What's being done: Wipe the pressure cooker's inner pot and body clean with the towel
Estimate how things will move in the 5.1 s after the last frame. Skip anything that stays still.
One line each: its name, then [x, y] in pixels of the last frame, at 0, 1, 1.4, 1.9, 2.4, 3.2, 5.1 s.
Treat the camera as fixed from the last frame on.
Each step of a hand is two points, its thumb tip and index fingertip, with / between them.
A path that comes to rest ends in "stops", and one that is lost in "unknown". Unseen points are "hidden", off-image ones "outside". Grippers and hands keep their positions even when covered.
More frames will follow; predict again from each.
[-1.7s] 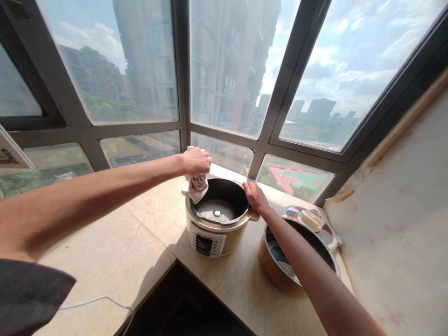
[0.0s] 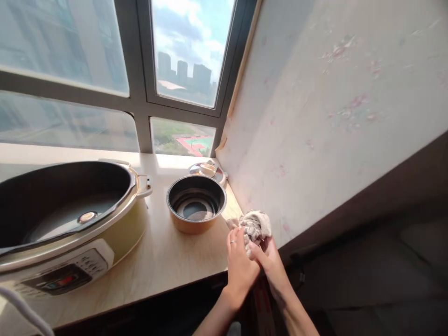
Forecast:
beige patterned towel: [253, 230] [235, 220] [227, 225] stops
dark inner pot with copper exterior: [197, 203] [197, 203] [197, 203] [198, 205] [205, 198] outside [71, 205]
left hand: [251, 246]/[244, 227] [242, 237]/[242, 224] [181, 230]/[184, 222] [170, 202]/[163, 195] [177, 199]/[167, 190] unknown
right hand: [251, 241]/[256, 221] [232, 213]/[233, 203] [230, 200]/[240, 189] unknown

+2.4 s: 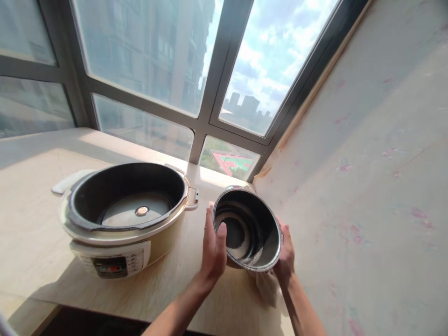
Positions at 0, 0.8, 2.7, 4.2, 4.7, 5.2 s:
cream and gold pressure cooker body: [126, 218] [126, 218] [126, 218] [164, 239] [201, 240] [198, 241]
dark inner pot with copper exterior: [246, 231] [134, 148] [134, 199] [171, 208] [207, 212] [207, 213]
left hand: [220, 223]/[210, 207] outside/[82, 123] [104, 207]/[69, 186] [117, 194]/[110, 187] [168, 198]/[158, 189] unknown
right hand: [289, 223]/[276, 212] [215, 127]/[208, 123] [181, 191]/[175, 177] [221, 200]/[222, 197] [251, 210]/[251, 210] [252, 212]/[249, 210]

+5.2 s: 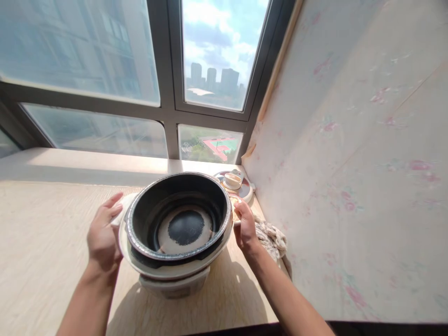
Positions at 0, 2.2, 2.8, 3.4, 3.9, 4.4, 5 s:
cream and gold pressure cooker body: [178, 250] [188, 246] stops
pressure cooker lid with handle: [234, 185] [231, 184] [231, 185] [237, 181] [242, 142] [205, 187] [187, 210]
right hand: [234, 203]/[232, 200] [226, 179]/[228, 178] [225, 178]/[229, 177] [229, 168]/[233, 168] [236, 118]/[242, 121] [189, 162]/[199, 153] [164, 193]/[177, 178]

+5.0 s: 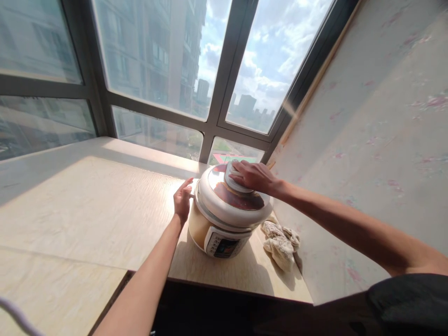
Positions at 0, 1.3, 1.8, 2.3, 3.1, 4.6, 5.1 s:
cream and gold pressure cooker body: [223, 229] [223, 229] [223, 229] [223, 229] [223, 229] hidden [106, 206]
pressure cooker lid with handle: [235, 193] [232, 193] [231, 194] [230, 196] [232, 195] hidden [104, 168]

